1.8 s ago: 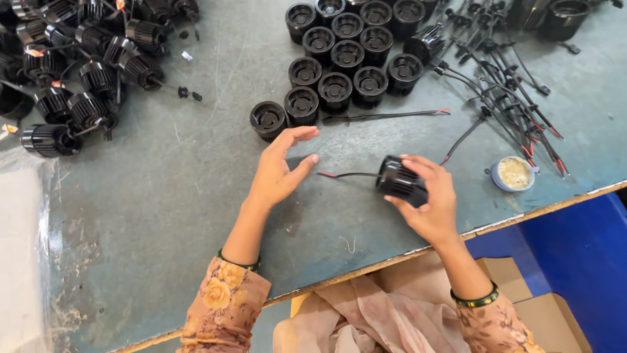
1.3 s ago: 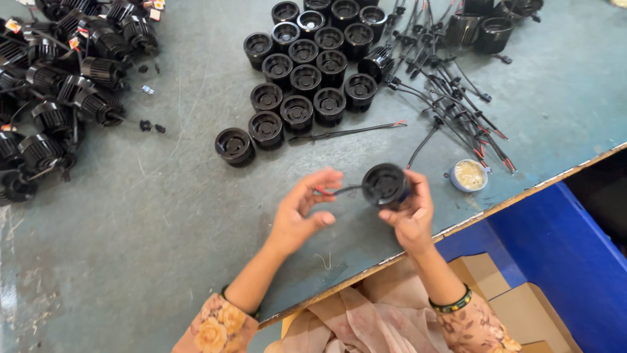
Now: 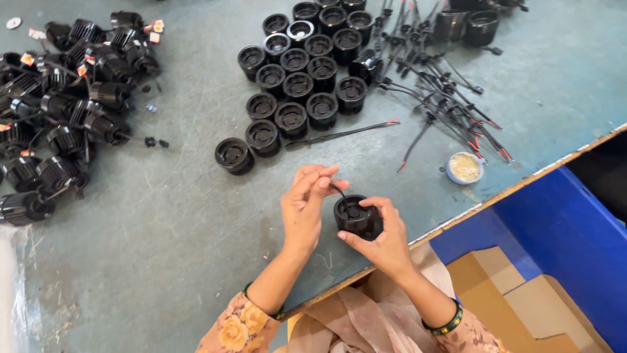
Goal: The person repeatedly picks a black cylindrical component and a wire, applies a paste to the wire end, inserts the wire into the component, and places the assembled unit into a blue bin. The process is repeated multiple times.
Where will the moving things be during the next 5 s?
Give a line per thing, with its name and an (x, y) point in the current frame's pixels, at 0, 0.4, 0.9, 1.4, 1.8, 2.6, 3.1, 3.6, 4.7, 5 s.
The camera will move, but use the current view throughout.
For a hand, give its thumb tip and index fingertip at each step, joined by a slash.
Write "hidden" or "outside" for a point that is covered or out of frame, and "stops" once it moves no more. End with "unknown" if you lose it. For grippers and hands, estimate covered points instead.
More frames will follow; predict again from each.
black finned cylindrical housing with attached wire: (357, 217) (393, 226) (408, 204) (390, 173) (387, 172) (411, 201) (401, 209) (381, 175) (394, 196) (397, 202)
left hand: (325, 180)/(335, 171) (397, 173)/(391, 167) (429, 173)/(428, 166) (428, 174)/(425, 170) (424, 176)/(422, 170) (435, 166)/(436, 158) (426, 170)/(425, 166) (415, 176)/(418, 172) (421, 174)/(424, 168) (399, 146)/(395, 115)
right hand: (344, 235)/(365, 204) (357, 241)/(382, 212) (361, 210)/(379, 183) (373, 209)/(381, 185) (372, 209)/(382, 183) (365, 210)/(385, 175) (363, 214)/(374, 188) (370, 214)/(374, 193) (370, 212)/(381, 189) (370, 222)/(386, 187)

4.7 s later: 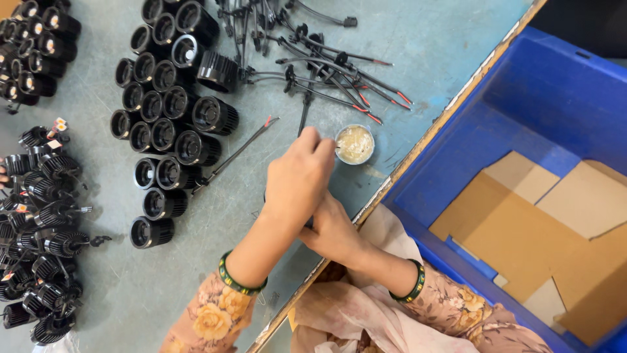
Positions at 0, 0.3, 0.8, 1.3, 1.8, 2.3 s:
black finned cylindrical housing with attached wire: (289, 210) (294, 215) outside outside outside outside
left hand: (327, 159)/(326, 151) (260, 163)/(245, 127) (299, 251)/(300, 240) (331, 237)/(327, 227) (336, 245)/(332, 238) (268, 235)/(260, 223)
right hand: (291, 224)/(293, 195) (293, 235)/(297, 190) (420, 28)/outside outside outside (320, 253)/(315, 245)

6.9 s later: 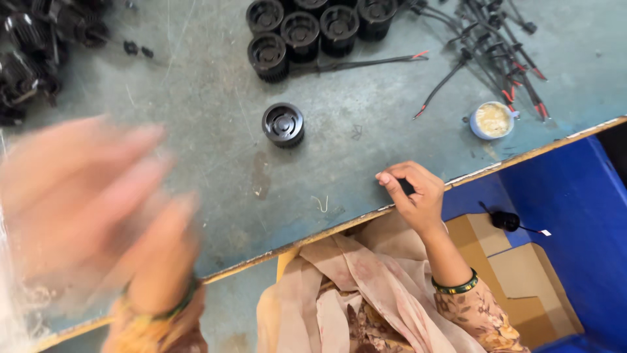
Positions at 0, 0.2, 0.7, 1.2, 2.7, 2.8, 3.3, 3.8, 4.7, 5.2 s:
black cable with red tip and connector: (367, 63) (367, 63) (367, 63) (387, 82) (337, 204) (336, 204) (335, 204) (339, 196) (345, 195) (344, 196)
right hand: (383, 174)/(384, 177) (391, 171)/(388, 174) (426, 71)/(436, 77) (396, 47)/(403, 56) (346, 217)/(344, 219) (347, 215)/(345, 219) (345, 212)/(346, 215) (353, 205)/(350, 201) (351, 201)/(351, 195) (352, 201)/(352, 200)

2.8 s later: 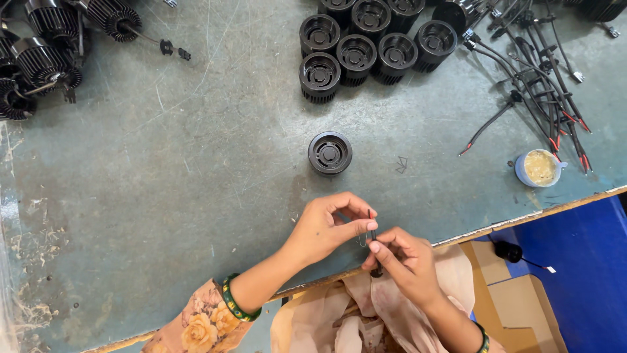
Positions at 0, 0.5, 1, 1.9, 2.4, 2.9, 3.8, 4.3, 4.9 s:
black finned cylindrical housing: (330, 155) (330, 155) (330, 155) (328, 151) (323, 153) (342, 170) (342, 176) stops
black cable with red tip and connector: (374, 239) (372, 238) (378, 231) (377, 226) (378, 228) (373, 222) (367, 225) stops
left hand: (370, 224)/(371, 217) (368, 217)/(374, 211) (367, 210)/(367, 204) (334, 176)/(311, 121) (303, 139)/(329, 145) (326, 160)/(345, 166) (332, 171)/(340, 159) (338, 185)/(337, 155) (333, 180)/(333, 155)
right hand: (375, 246)/(373, 249) (373, 242)/(373, 245) (381, 235)/(378, 230) (379, 231)/(378, 224) (382, 231)/(380, 230) (380, 230)/(377, 232) (372, 231)/(371, 235) (378, 231)/(375, 232) (377, 233)/(376, 237)

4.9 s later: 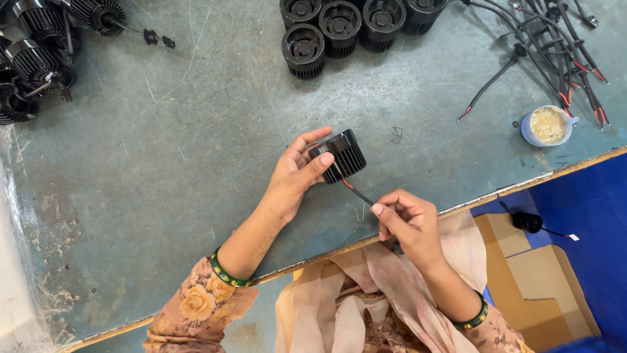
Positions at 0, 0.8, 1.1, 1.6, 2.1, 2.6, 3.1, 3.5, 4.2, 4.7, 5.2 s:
black finned cylindrical housing: (337, 157) (333, 152) (326, 146) (327, 148) (326, 148) (324, 151) (342, 162) (363, 192) (355, 182) (362, 183) (372, 184)
black cable with red tip and connector: (370, 202) (375, 189) (377, 189) (369, 189) (364, 191) (365, 189) (366, 191) hidden hidden (406, 210) (411, 204)
left hand: (328, 155)/(329, 132) (317, 145)/(329, 136) (303, 135)/(330, 140) (305, 136)/(328, 135) (304, 139)/(323, 135) (311, 147)/(317, 139) (347, 189)/(329, 131) (372, 219)/(357, 159) (380, 214)/(353, 148) (381, 215)/(365, 150) (383, 218)/(375, 152)
right hand: (379, 208)/(378, 212) (385, 194)/(380, 200) (386, 196)/(383, 199) (377, 197)/(376, 200) (371, 197)/(372, 197) (372, 194)/(374, 194) (370, 196)/(370, 194) (386, 194)/(387, 189) (389, 199)/(395, 196) (398, 198)/(404, 195) (399, 205)/(393, 192)

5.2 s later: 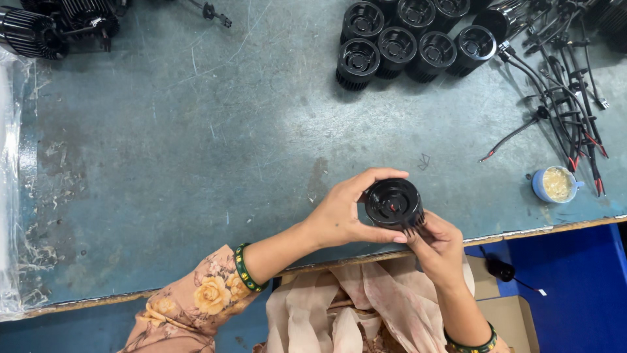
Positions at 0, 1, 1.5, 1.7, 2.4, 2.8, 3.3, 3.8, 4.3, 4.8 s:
black finned cylindrical housing: (394, 205) (389, 206) (389, 202) (386, 201) (394, 214) (439, 188) (429, 160) (432, 159) stops
black cable with red tip and connector: (416, 231) (407, 242) (404, 240) (397, 213) (436, 212) (473, 187) (513, 178) (506, 172) stops
left hand: (398, 239)/(402, 175) (384, 232)/(401, 177) (381, 230)/(396, 172) (384, 226)/(388, 176) (415, 234)/(421, 192) (479, 196)/(481, 187) (519, 187)/(521, 179) (509, 180)/(509, 169) stops
right hand: (405, 230)/(401, 217) (419, 222)/(433, 210) (401, 210)/(394, 208) (403, 221)/(401, 219) (462, 219)/(467, 219) (458, 206)/(464, 194) (428, 198)/(450, 185) (427, 200)/(447, 192) stops

